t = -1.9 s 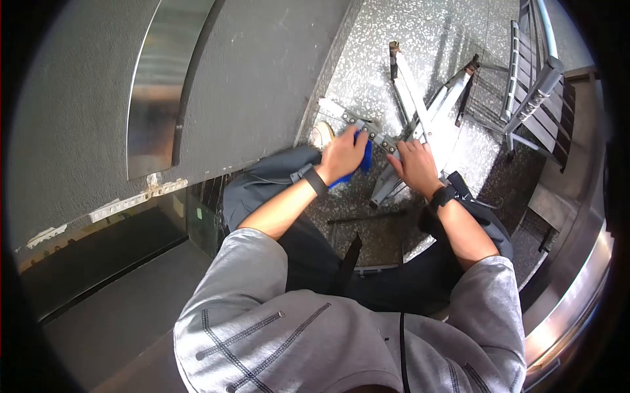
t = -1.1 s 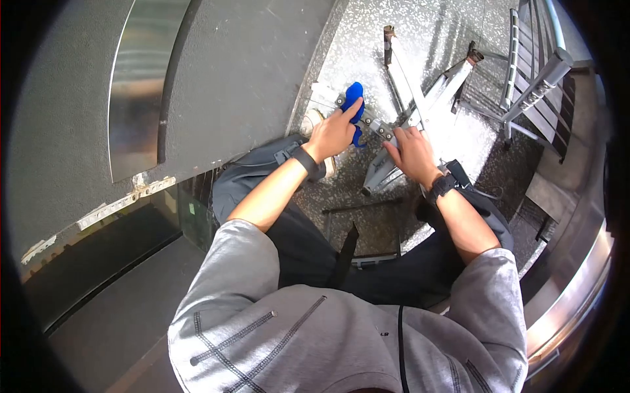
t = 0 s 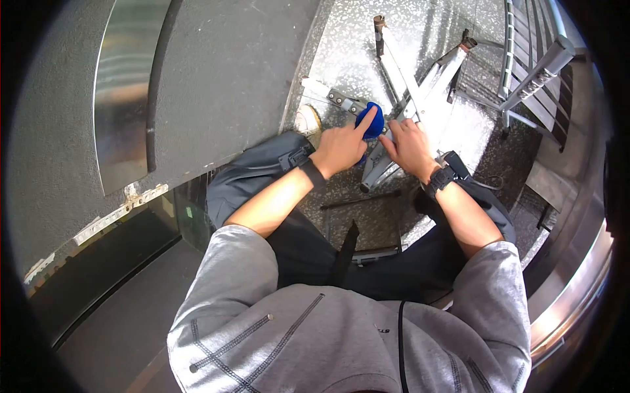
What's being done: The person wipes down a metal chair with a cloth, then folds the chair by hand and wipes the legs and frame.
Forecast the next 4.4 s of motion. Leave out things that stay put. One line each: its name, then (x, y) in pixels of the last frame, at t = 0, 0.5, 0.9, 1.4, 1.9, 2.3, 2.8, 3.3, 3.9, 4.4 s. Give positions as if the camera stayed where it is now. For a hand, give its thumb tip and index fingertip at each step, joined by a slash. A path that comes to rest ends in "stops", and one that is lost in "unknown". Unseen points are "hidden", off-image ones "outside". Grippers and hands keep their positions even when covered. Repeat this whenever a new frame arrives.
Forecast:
silver metal folding chair: (408, 105) (409, 104) (412, 106) (413, 108) (409, 114) (409, 115) (404, 114) (405, 115) (405, 118) (403, 129)
blue cloth: (370, 121) (372, 116) (373, 116) (377, 147) (405, 147) (384, 153) (391, 156) (392, 156) (418, 148) (414, 164)
left hand: (361, 144)/(371, 106) (360, 146)/(371, 109) (366, 137)/(376, 101) (371, 158)/(367, 145) (371, 114)/(372, 86) (374, 110)/(368, 84) (376, 109)/(369, 87) (378, 109)/(370, 87) stops
right hand: (383, 137)/(392, 130) (386, 133)/(396, 127) (385, 133)/(395, 127) (389, 130)/(394, 119) (422, 126)/(430, 116) (398, 142)/(402, 124) (413, 160)/(406, 150) (410, 167)/(401, 150) (431, 116)/(446, 102) (428, 158)/(441, 150)

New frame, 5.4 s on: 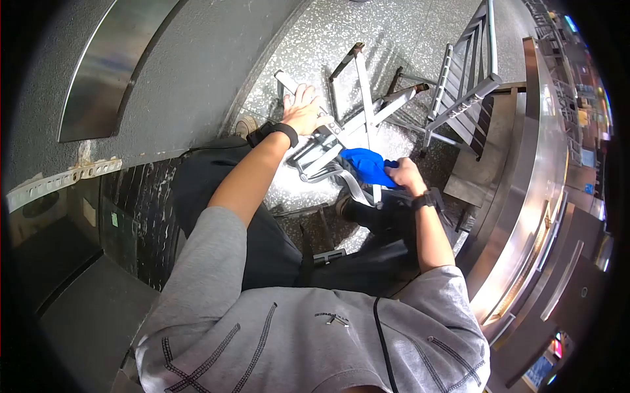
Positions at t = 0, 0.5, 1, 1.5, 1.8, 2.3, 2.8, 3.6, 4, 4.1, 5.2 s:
silver metal folding chair: (356, 128) (372, 131) (365, 130) (360, 122) (364, 120) (366, 121) (364, 123) (361, 118) stops
blue cloth: (370, 166) (412, 159) (424, 155) (371, 132) (383, 146) (381, 135) (385, 152) (379, 117) (385, 107) (381, 119) (374, 114)
left hand: (330, 121)/(319, 99) (351, 162)/(361, 132) (328, 150)/(348, 135) (326, 146)/(334, 129) (325, 139)/(337, 124) (326, 143)/(340, 126) (327, 134)/(337, 124) (330, 131)/(334, 124) stops
right hand: (386, 169)/(396, 169) (437, 137)/(431, 140) (430, 135)/(430, 136) (371, 136)/(386, 129) (381, 152)/(390, 143) (380, 137)/(389, 132) (382, 153)/(391, 146) (376, 103)/(383, 109) (381, 100)/(394, 106) (377, 106)/(391, 110) (352, 114)/(358, 111)

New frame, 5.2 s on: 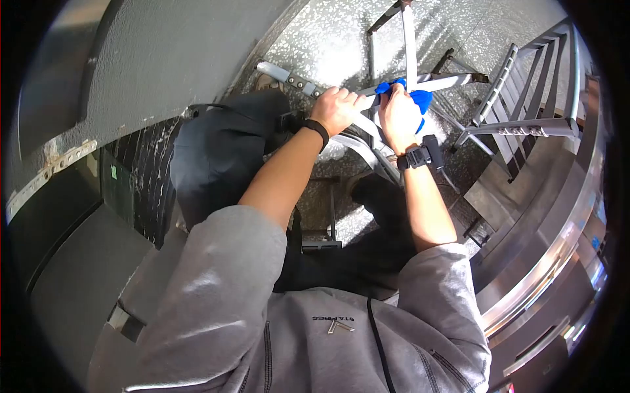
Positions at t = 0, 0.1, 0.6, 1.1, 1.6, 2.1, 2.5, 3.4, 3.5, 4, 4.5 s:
silver metal folding chair: (394, 96) (395, 93) (398, 94) (399, 99) (400, 102) (384, 98) (381, 90) (391, 84) (387, 73) (415, 92) (418, 88)
blue cloth: (411, 100) (406, 110) (408, 110) (403, 110) (444, 145) (463, 125) (472, 134) (475, 124) (475, 122) (422, 141) (410, 113)
left hand: (357, 107)/(360, 101) (355, 107)/(360, 99) (358, 107)/(359, 104) (353, 108)/(358, 102) (351, 110)/(357, 103) (294, 56)/(285, 65) (343, 32)/(314, 30) (398, 95)/(391, 73) (390, 85)/(386, 65) (412, 66)/(414, 79) (414, 50)/(409, 58)
right hand: (385, 94)/(394, 91) (368, 104)/(379, 100) (373, 97)/(384, 100) (381, 110)/(391, 109) (454, 122)/(455, 123) (482, 117)/(481, 112) (489, 127)/(484, 121) (493, 116)/(486, 114) (494, 113)/(487, 114) (431, 109)/(418, 128) (412, 129)/(414, 105)

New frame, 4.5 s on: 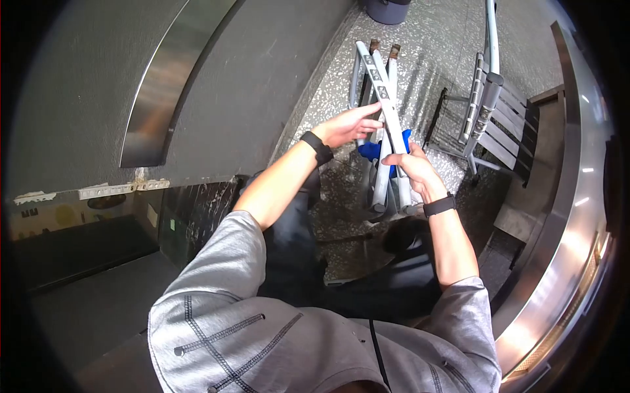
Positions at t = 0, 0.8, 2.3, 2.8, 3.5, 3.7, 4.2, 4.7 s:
silver metal folding chair: (387, 130) (359, 125) (373, 164) (375, 171) (367, 176) (368, 175) (373, 172) (368, 169)
blue cloth: (384, 150) (383, 148) (403, 151) (399, 165) (395, 172) (385, 176) (412, 179) (421, 183)
left hand: (373, 102)/(380, 109) (320, 121)/(326, 127) (382, 171)/(384, 169) (369, 144)/(367, 145) (368, 144)/(356, 146) (369, 144)/(359, 147) (354, 137)/(350, 141) (345, 145)/(336, 146)
right hand: (386, 161)/(388, 143) (415, 160)/(410, 143) (398, 144)/(404, 143) (383, 167)/(399, 162) (378, 164)/(385, 168) (369, 163)/(376, 163) (404, 165)/(409, 171) (407, 159)/(430, 165)

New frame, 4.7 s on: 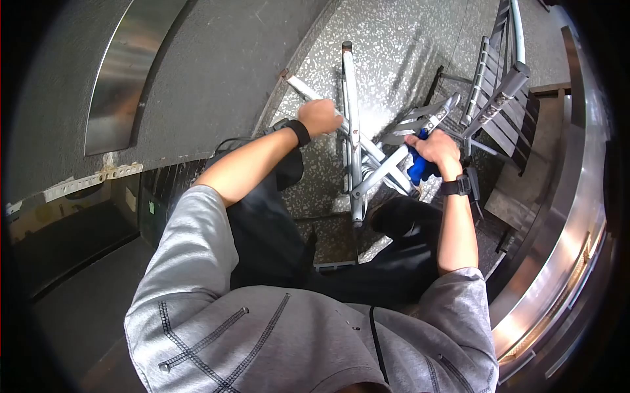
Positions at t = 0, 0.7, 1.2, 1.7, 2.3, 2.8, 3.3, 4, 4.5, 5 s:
silver metal folding chair: (364, 145) (368, 141) (366, 146) (366, 146) (364, 141) (364, 127) (365, 126) stops
blue cloth: (421, 163) (419, 127) (408, 111) (360, 73) (349, 96) (347, 56) (345, 95) (346, 46) (348, 86) (345, 52)
left hand: (339, 118)/(329, 119) (332, 134)/(345, 105) (389, 133)/(388, 87) (359, 79)/(353, 60) (365, 109)/(355, 104) (364, 61)/(351, 60) (367, 115)/(357, 111) (366, 52)/(355, 54) (367, 109)/(359, 107) (366, 58)/(357, 59)
right hand: (408, 137)/(431, 145) (414, 111)/(423, 123) (422, 84)/(408, 86) (373, 125)/(393, 107) (348, 146)/(367, 130) (350, 139)/(366, 128) (350, 137)/(366, 126) stops

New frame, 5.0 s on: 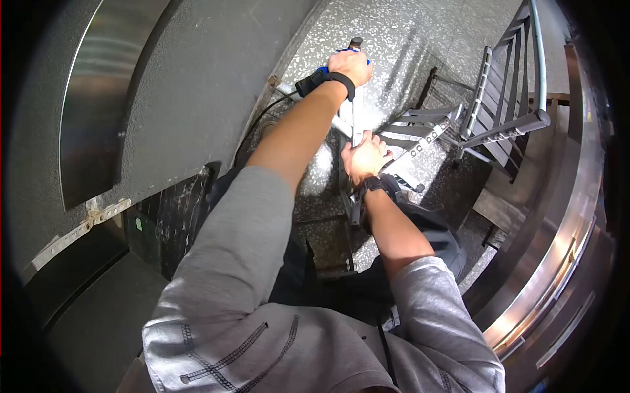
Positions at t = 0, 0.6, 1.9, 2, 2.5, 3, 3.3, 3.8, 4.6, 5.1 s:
blue cloth: (346, 57) (352, 111) (344, 94) (350, 81) (351, 98) (328, 96) (309, 86) (329, 102) (313, 100) (329, 108)
left hand: (370, 66)/(359, 65) (367, 128)/(359, 125) (367, 118)/(359, 114) (366, 83)/(354, 80) (364, 133)/(357, 125) (338, 101)/(326, 98) (318, 91)/(307, 87) (337, 109)/(328, 100) (313, 81)/(301, 75) (348, 117)/(336, 111)

